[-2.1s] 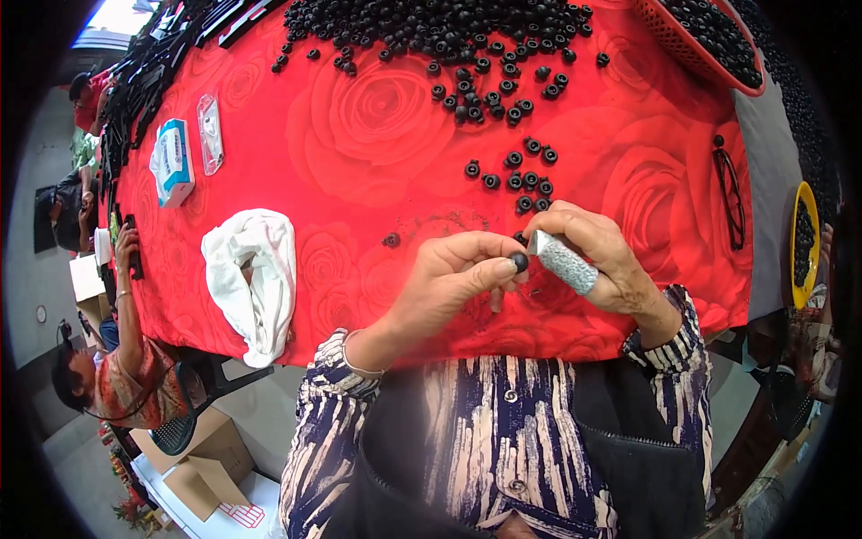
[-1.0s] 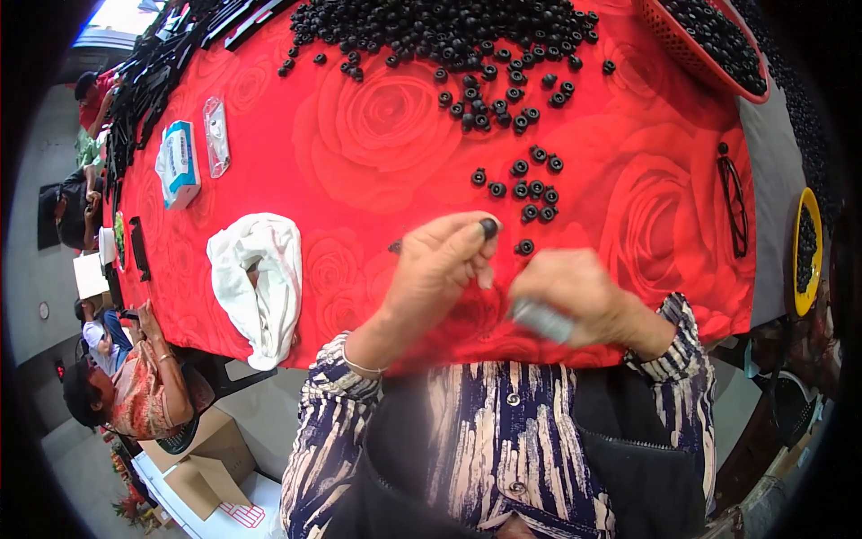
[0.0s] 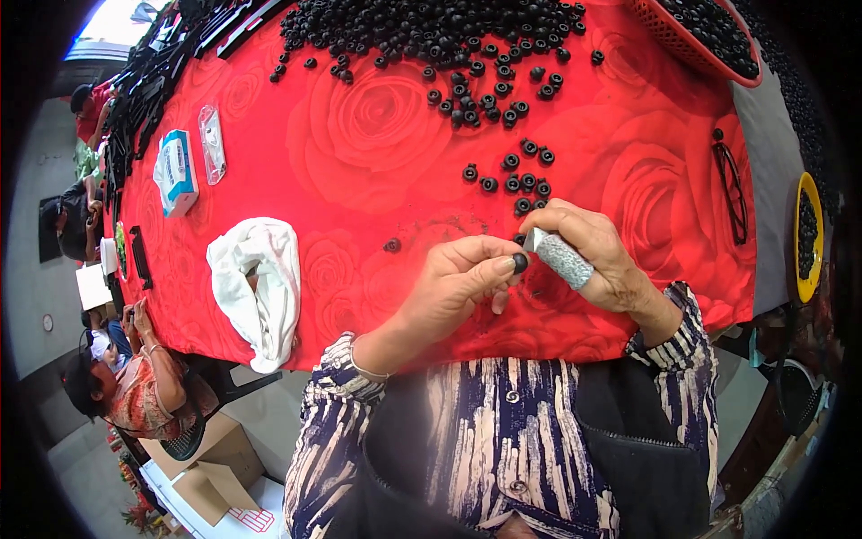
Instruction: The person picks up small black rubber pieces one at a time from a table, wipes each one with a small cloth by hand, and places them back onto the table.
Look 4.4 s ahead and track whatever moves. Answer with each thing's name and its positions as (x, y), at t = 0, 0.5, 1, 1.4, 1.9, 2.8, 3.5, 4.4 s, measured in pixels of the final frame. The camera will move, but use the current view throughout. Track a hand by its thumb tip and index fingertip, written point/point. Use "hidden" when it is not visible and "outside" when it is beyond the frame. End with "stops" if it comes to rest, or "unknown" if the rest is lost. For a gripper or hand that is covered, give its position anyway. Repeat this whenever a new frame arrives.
small metal blade tool: (533, 241) (528, 245) (526, 256) (541, 254) (538, 298) (536, 243) (540, 270) (553, 295)
small black rubber piece: (519, 263) (518, 261) (515, 269) (510, 249) (481, 247) hidden (383, 228) (383, 228)
small black rubber piece: (470, 172) (470, 172) (470, 172) (470, 172) (470, 172) (481, 170) (515, 274) (517, 266)
left hand: (498, 260)/(517, 253) (497, 260)/(517, 252) (496, 262)/(516, 254) (488, 248)/(504, 242) (469, 247)/(474, 242) (478, 173)/(476, 159) (501, 268)/(510, 263) (502, 258)/(520, 254)
right hand: (540, 258)/(530, 230) (535, 261)/(528, 236) (533, 274)/(528, 250) (527, 275)/(525, 239) (521, 281)/(528, 263) (529, 245)/(532, 225) (521, 287)/(506, 254) (527, 280)/(519, 248)

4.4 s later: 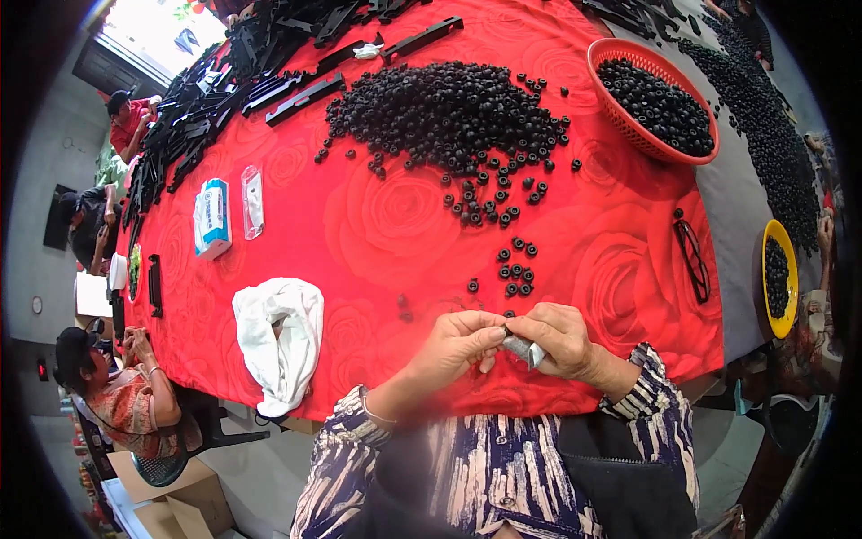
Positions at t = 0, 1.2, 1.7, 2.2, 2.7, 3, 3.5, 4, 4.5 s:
small metal blade tool: (535, 356) (514, 318) (513, 317) (512, 320) (510, 325) (538, 316) (528, 364) (535, 331) (529, 328)
small black rubber piece: (506, 331) (501, 329) (504, 329) (503, 331) (502, 335) (488, 310) (509, 334) hidden hidden
left hand: (495, 329)/(509, 326) (491, 330)/(503, 325) (492, 330)/(507, 326) (492, 330)/(506, 327) (487, 331)/(505, 324) (473, 306)/(491, 306) (498, 330)/(514, 329) (436, 292)/(431, 287) (469, 292)/(473, 278)
right hand: (514, 346)/(508, 319) (522, 331)/(520, 309) (521, 329)/(519, 310) (520, 333)/(517, 312) (520, 339)/(515, 319) (522, 344)/(523, 314) (516, 353)/(511, 324) (516, 325)/(525, 311) (517, 324)/(523, 307)

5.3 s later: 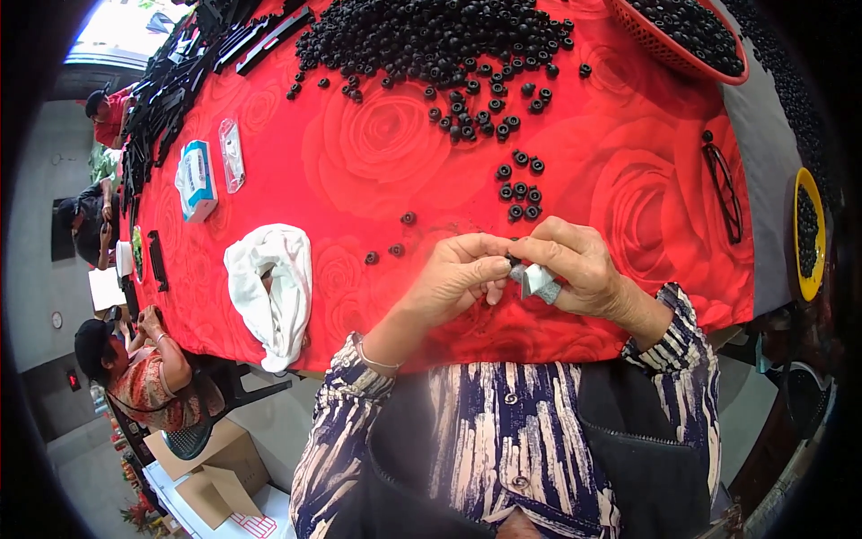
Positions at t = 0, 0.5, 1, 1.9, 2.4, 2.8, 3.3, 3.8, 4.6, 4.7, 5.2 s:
small metal blade tool: (533, 280) (544, 311) (542, 302) (518, 251) (519, 251) (543, 245) (538, 288) (544, 274) (527, 284) (527, 290) (537, 285)
small black rubber piece: (513, 260) (509, 267) (508, 260) (508, 264) (508, 263) (490, 244) (515, 261) (482, 242) (386, 229) stops
small black rubber piece: (511, 244) (511, 244) (511, 244) (511, 244) (511, 244) (511, 244) (511, 244) (511, 244) (511, 257) (512, 261) (515, 270)
left hand: (495, 258)/(512, 250) (498, 272)/(515, 261) (498, 267)/(512, 255) (493, 265)/(513, 257) (490, 262)/(510, 252) (474, 243)/(496, 237) (503, 260)/(522, 254) (472, 244)/(479, 234) (489, 254)/(492, 241) (506, 265)/(510, 251) (498, 264)/(511, 267)
right hand: (527, 278)/(509, 245) (523, 288)/(519, 261) (520, 285)/(523, 259) (525, 265)/(523, 236) (529, 267)/(521, 241) (527, 279)/(523, 238) (526, 284)/(515, 243) (526, 259)/(530, 242) (521, 270)/(517, 244) (525, 273)/(513, 246) (520, 286)/(515, 255)

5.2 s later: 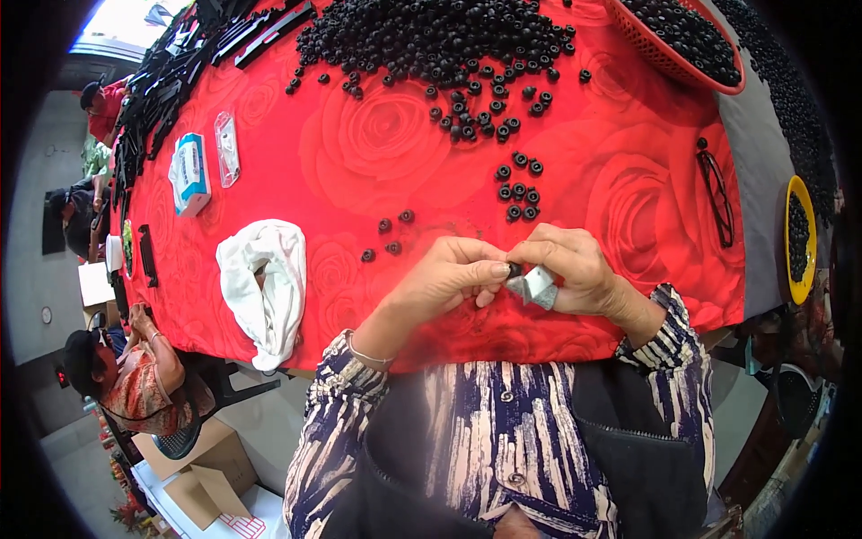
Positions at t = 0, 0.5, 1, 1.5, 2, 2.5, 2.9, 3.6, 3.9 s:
small metal blade tool: (535, 284) (536, 292) (542, 301) (540, 304) (525, 246) (519, 247) (520, 252) (525, 274) (529, 300)
right hand: (518, 286)/(514, 254) (519, 287)/(513, 252) (519, 299)/(511, 262) (524, 288)/(517, 255) (528, 264)/(521, 230) (526, 265)/(520, 235) (528, 268)/(520, 243) (514, 286)/(514, 251) (518, 288)/(513, 259)

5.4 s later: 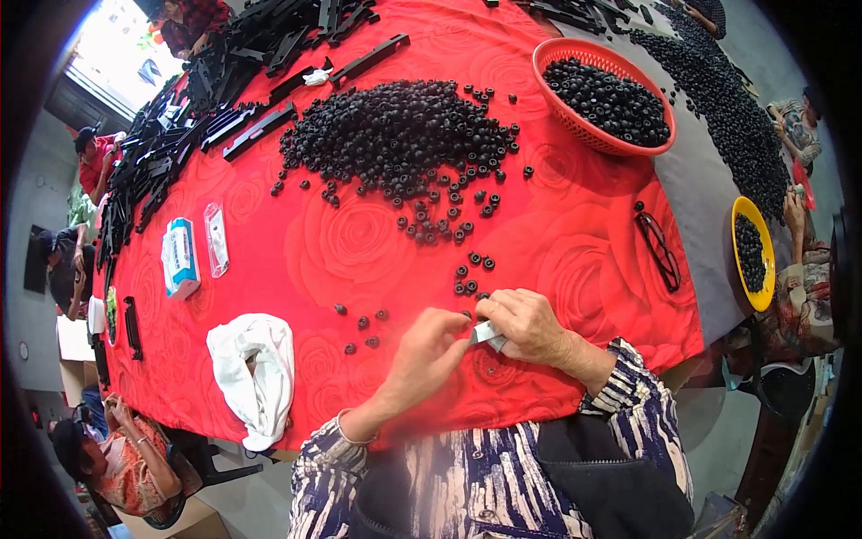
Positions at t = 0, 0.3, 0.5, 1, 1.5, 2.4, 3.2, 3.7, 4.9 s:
small metal blade tool: (482, 333) (494, 355) (493, 357) (497, 341) (495, 346) (502, 367) (503, 364) (516, 328) (475, 317)
small black rubber piece: hidden (480, 335) (479, 343) (467, 338) (472, 352) (468, 344) (475, 350) (467, 348) (462, 338)
left hand: (461, 344)/(463, 322) (463, 341)/(468, 329) (463, 343)/(470, 334) (458, 345)/(465, 337) (461, 353)/(472, 349) (458, 343)/(471, 333) (465, 352)/(477, 348) (457, 349)/(469, 341) (451, 341)/(466, 330)
right hand: (486, 328)/(482, 310) (485, 349)/(478, 327) (484, 354)/(474, 335) (476, 349)/(470, 332) (479, 358)/(472, 345) (482, 359)/(477, 342) (478, 361)/(466, 337) (496, 332)/(474, 309) (482, 331)/(472, 309)

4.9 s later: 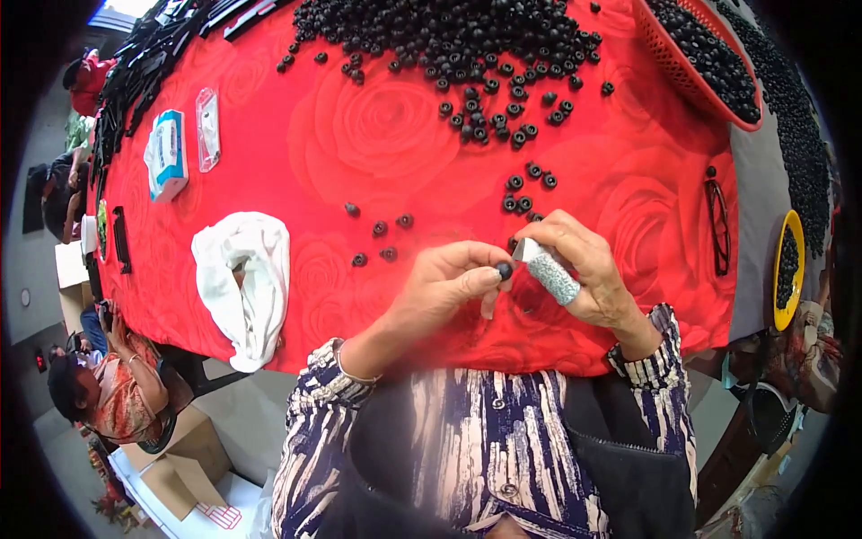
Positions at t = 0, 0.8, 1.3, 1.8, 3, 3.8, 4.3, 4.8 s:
small metal blade tool: (525, 249) (519, 260) (518, 259) (519, 260) (544, 305) (521, 272) (531, 298) (536, 329)
small black rubber piece: (504, 271) (504, 274) (505, 275) (505, 272) (511, 272) (405, 221) (350, 196) (350, 196)
small black rubber piece: (513, 244) (513, 244) (513, 244) (513, 244) (513, 244) (512, 248) (508, 286) (508, 293)
left hand: (490, 272)/(508, 261) (485, 271)/(508, 263) (487, 271)/(506, 263) (487, 271)/(510, 264) (496, 265)/(514, 264) (402, 215)/(391, 203) (496, 279)/(506, 280) (496, 288)/(515, 284)
right hand: (531, 268)/(524, 238) (526, 277)/(522, 249) (524, 277)/(520, 250) (524, 277)/(520, 251) (517, 293)/(523, 269) (520, 264)/(522, 245) (510, 300)/(508, 273) (517, 311)/(513, 281)

